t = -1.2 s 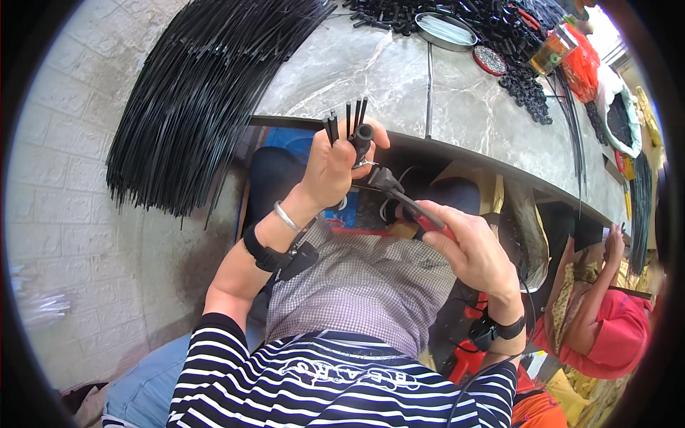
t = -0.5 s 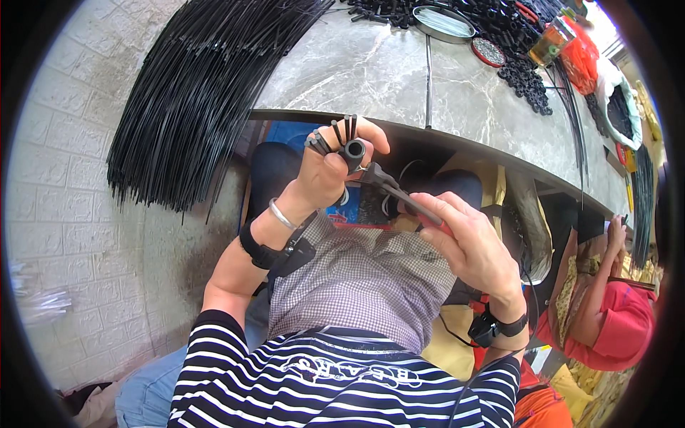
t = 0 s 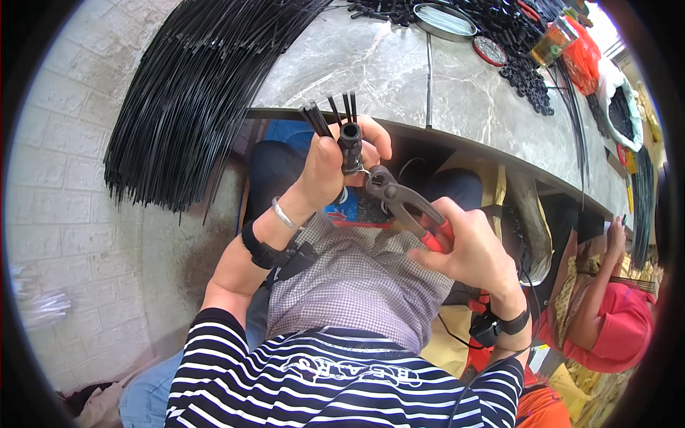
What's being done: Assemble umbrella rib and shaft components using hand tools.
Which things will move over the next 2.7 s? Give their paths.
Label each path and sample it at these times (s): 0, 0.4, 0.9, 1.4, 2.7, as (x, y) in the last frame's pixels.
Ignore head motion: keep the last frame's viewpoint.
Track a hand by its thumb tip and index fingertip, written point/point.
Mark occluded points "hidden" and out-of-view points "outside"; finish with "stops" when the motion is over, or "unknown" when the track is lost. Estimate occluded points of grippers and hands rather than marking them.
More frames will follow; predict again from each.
black umbrella rib and runner assembly: (350, 144) (354, 136) (358, 139) (358, 139) (366, 140)
red-handled pincers: (408, 210) (413, 192) (411, 208) stops
left hand: (313, 155)/(381, 153) (319, 138)/(375, 143) (321, 141)/(381, 146) (324, 140)/(385, 153) (330, 143)/(388, 152)
right hand: (417, 260)/(423, 224) (437, 224)/(442, 182) (427, 253)/(428, 219) (430, 252)/(436, 224) (422, 256)/(436, 235)

